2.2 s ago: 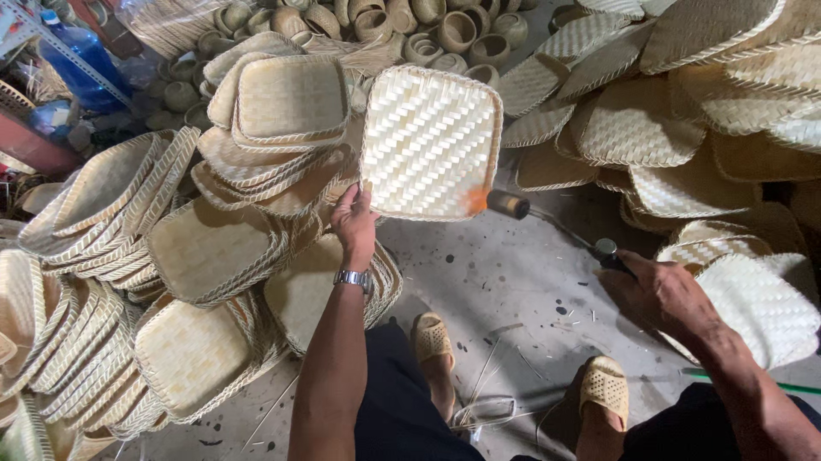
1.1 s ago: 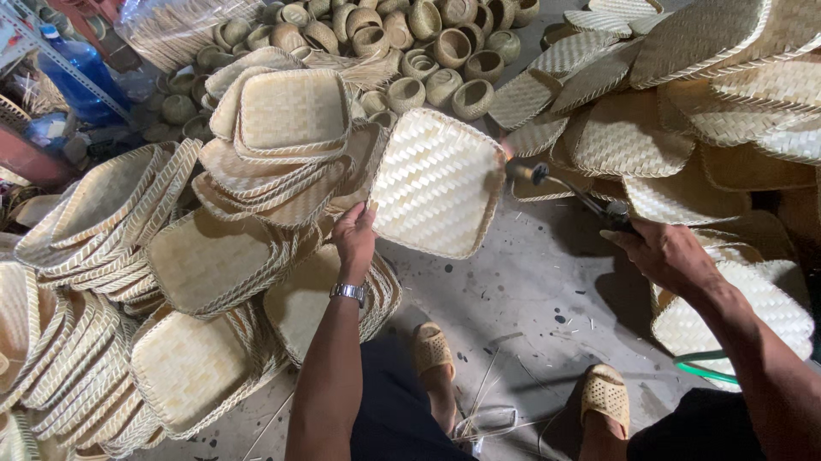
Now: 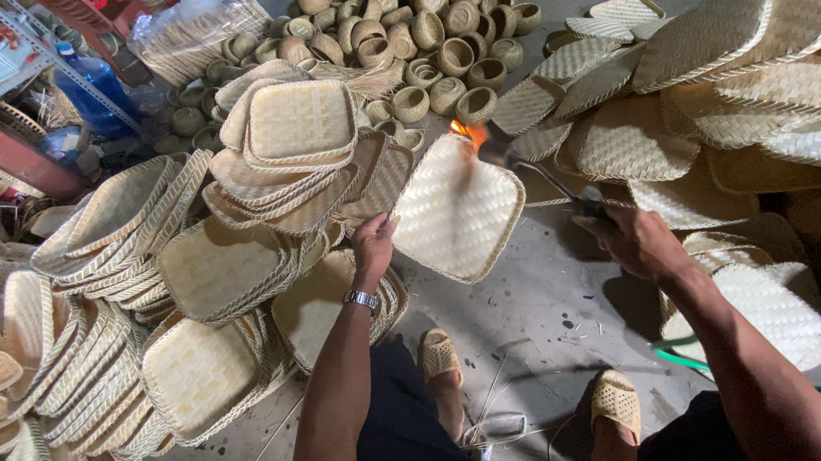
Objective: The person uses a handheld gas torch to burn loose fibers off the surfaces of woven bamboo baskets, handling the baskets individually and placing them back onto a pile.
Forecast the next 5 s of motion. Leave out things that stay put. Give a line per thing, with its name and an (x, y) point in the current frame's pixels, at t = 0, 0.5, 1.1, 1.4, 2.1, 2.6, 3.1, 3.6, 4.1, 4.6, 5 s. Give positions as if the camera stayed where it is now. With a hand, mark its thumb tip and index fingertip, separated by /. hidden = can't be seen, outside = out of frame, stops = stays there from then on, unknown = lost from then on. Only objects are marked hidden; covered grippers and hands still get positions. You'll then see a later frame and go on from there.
handheld gas torch: (554, 181) (561, 191) (608, 129) (602, 145) (567, 174) (511, 245) (520, 251) (537, 234) (547, 221) (552, 214) (550, 189)
square woven bamboo basket: (457, 207) (457, 199) (495, 181) (523, 234) (511, 290) (453, 191) (406, 171) (404, 174) (410, 182) (419, 195) (433, 205)
left hand: (396, 218)/(393, 214) (386, 221)/(384, 214) (423, 232)/(426, 228) (448, 232)/(423, 197) (448, 246)/(446, 239) (394, 216)/(394, 211) (358, 216)/(355, 212) (356, 217)/(352, 214) (359, 218)/(356, 214) (367, 217)/(363, 212) (377, 216)/(375, 212)
right hand: (588, 226)/(590, 227) (593, 242)/(597, 245) (570, 217)/(581, 219) (586, 242)/(597, 234) (591, 243)/(601, 247) (553, 291)/(558, 289) (553, 301)/(560, 292) (564, 284)/(568, 272) (577, 264)/(577, 257) (581, 255)/(586, 255) (578, 234)/(592, 236)

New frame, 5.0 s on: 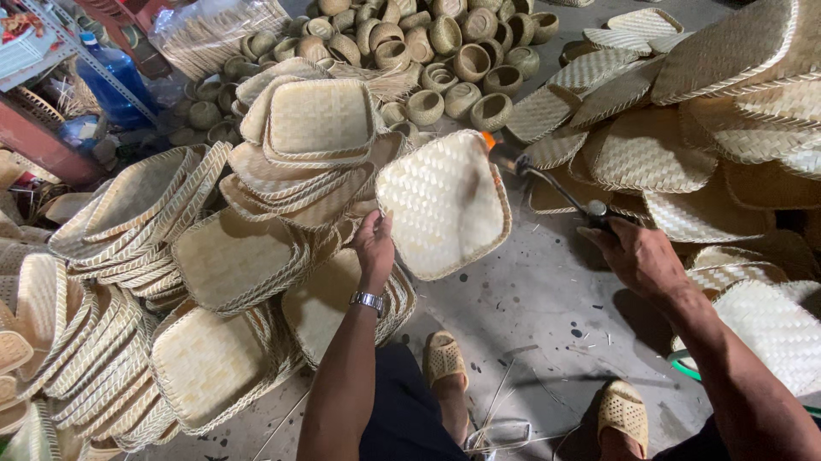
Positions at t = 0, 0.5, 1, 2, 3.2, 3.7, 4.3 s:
handheld gas torch: (562, 191) (562, 201) (639, 203) (568, 232) (556, 206) (556, 217) (548, 266)
square woven bamboo basket: (444, 205) (448, 219) (473, 293) (467, 227) (451, 202) (441, 194) (399, 177)
left hand: (388, 214)/(386, 210) (396, 219)/(391, 210) (478, 264)/(485, 249) (413, 225)/(425, 217) (386, 219)/(393, 208) (375, 215)/(381, 204) (337, 213)/(353, 199)
right hand: (590, 236)/(603, 239) (585, 250)/(584, 248) (668, 262)/(675, 287) (598, 277)/(607, 304) (578, 259)/(587, 285) (579, 264)/(590, 293) (593, 302)/(605, 329)

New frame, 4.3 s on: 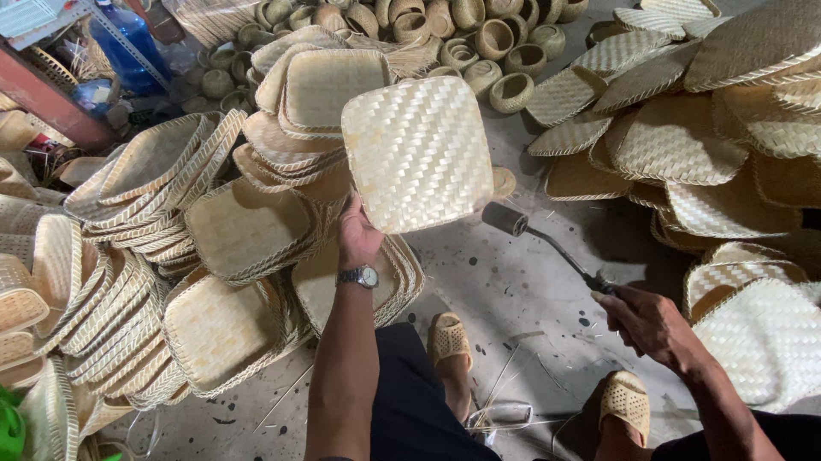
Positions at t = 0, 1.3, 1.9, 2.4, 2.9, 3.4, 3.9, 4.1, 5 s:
handheld gas torch: (562, 254) (582, 239) (761, 200) (718, 191) (670, 184) (629, 192) (614, 199) (607, 194) (586, 209)
square woven bamboo basket: (418, 154) (424, 174) (684, 107) stops
square woven bamboo basket: (330, 278) (330, 278) (330, 278) (330, 278) (337, 291) (353, 290) (354, 291) (355, 291) (362, 292)
left hand: (352, 189)/(368, 176) (370, 192)/(374, 185) (628, 32)/(602, 15) (365, 285)/(334, 302) (325, 339)/(336, 339) (363, 326)/(369, 331) (351, 333)/(349, 344) (383, 320)/(373, 324) (388, 282)/(388, 285)
right hand: (605, 292)/(615, 319) (623, 291)/(622, 298) (764, 272)/(746, 301) (726, 262)/(714, 293) (682, 258)/(673, 286) (652, 265)/(653, 294) (635, 261)/(638, 286) (631, 260)/(634, 286) (616, 280)/(614, 278)

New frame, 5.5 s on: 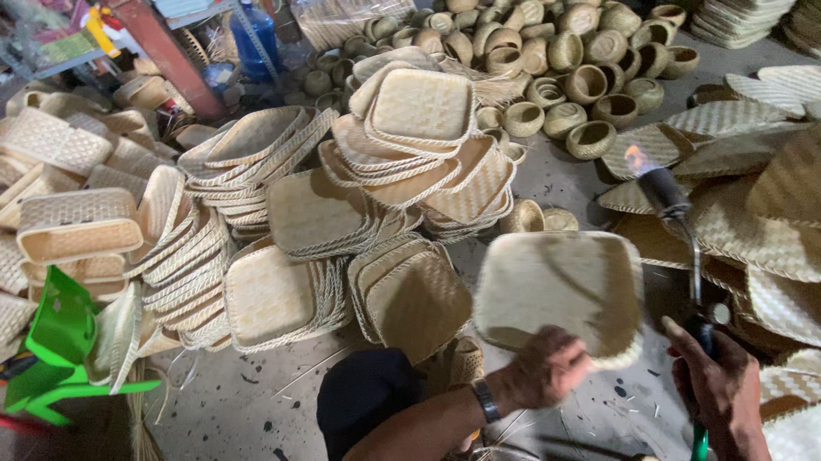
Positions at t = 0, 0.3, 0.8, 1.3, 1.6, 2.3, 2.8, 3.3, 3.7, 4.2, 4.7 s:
handheld gas torch: (694, 256) (734, 247) (801, 252) (734, 272) (687, 243) (694, 238) (728, 253) (714, 273) (678, 299) (693, 261) (759, 230)
square woven bamboo basket: (559, 298) (597, 288) (633, 280) (606, 221) (605, 228) (589, 210) (580, 201) (579, 195) (564, 184) (570, 197) (595, 190)
left hand: (577, 369)/(570, 368) (613, 389)/(604, 379) (526, 253)/(540, 240) (529, 217)/(528, 207) (532, 213)/(534, 202) (513, 204)/(513, 193) (503, 201)/(504, 189) (499, 198)/(501, 187) (487, 197)/(487, 187) (493, 205)/(495, 196) (507, 207)/(515, 203)
right hand: (674, 328)/(677, 354) (686, 334)/(694, 341) (724, 343)/(729, 346) (739, 340)/(727, 356) (715, 317)/(707, 330) (727, 308)/(727, 327) (754, 314)/(760, 340) (746, 331)/(752, 339) (714, 353)/(716, 357) (713, 317)/(713, 340) (700, 289)/(697, 311)

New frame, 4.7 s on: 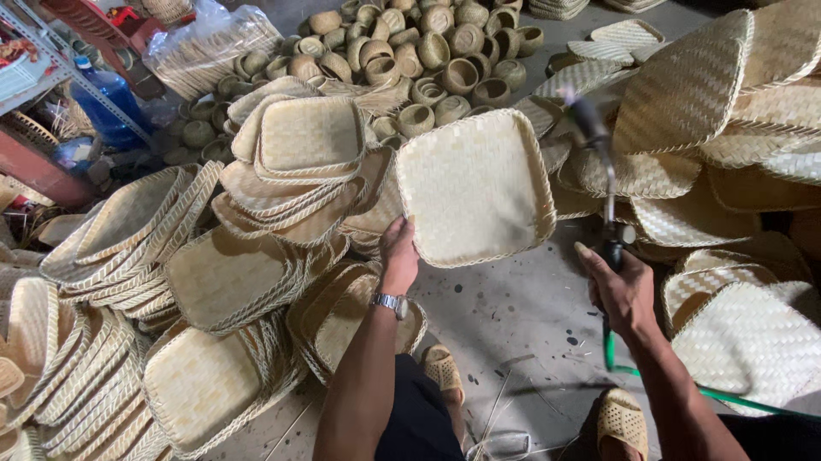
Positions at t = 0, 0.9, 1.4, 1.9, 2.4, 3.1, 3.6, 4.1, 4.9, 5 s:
handheld gas torch: (609, 186) (630, 181) (612, 192) (575, 223) (557, 224) (583, 224) (585, 253) (524, 287) (551, 225) (518, 238)
square woven bamboo basket: (475, 188) (534, 280) (510, 259) (476, 237) (470, 236) (462, 219) (454, 204) (438, 187) (464, 220) (466, 224)
left hand: (410, 221)/(417, 214) (446, 238)/(447, 224) (443, 242)/(435, 235) (425, 234)/(423, 229) (419, 234)/(416, 226) (406, 228)/(401, 219) (398, 227)/(398, 221) (388, 223)/(384, 222) (408, 225)/(408, 221) (410, 227)/(413, 223)
right hand: (584, 248)/(589, 267) (617, 261)/(625, 269) (615, 256)/(618, 270) (602, 282)/(605, 282) (601, 278)/(607, 274) (611, 273)/(630, 283) (620, 304)/(633, 312) (576, 336)/(569, 326) (581, 284)/(579, 281) (569, 294)/(564, 280)

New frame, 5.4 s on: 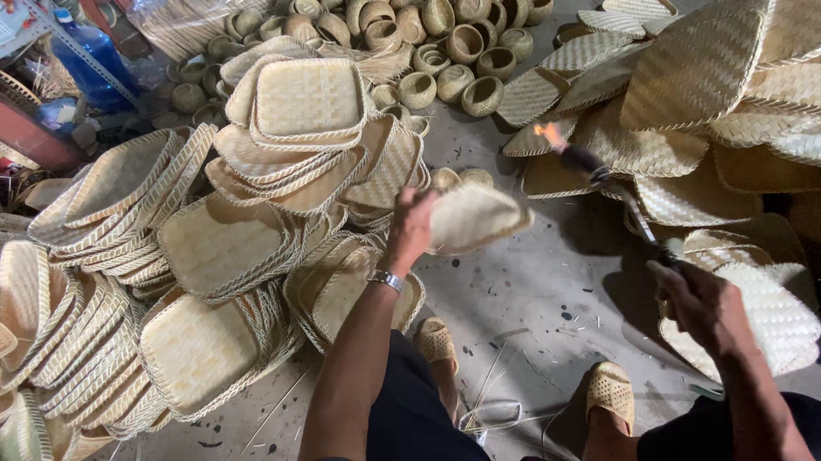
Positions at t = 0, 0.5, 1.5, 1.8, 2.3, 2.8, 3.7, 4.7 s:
handheld gas torch: (629, 205) (646, 209) (561, 217) (591, 213) (578, 192) (547, 197) (575, 160) (523, 213)
square woven bamboo basket: (475, 218) (497, 267) (473, 198) (466, 185) (453, 186) (468, 170) (448, 153) (421, 132)
left hand: (427, 208)/(439, 193) (501, 246)/(498, 232) (419, 198)/(424, 198) (401, 195)/(408, 188) (390, 194)/(394, 189) (402, 192)/(411, 185) (382, 190)/(386, 178) (372, 189)/(380, 173)
right hand: (657, 276)/(654, 286) (673, 275)/(675, 300) (598, 274)/(597, 289) (617, 270)/(618, 297) (614, 252)/(615, 268) (587, 253)/(589, 270) (611, 220)/(622, 239) (560, 273)/(567, 288)

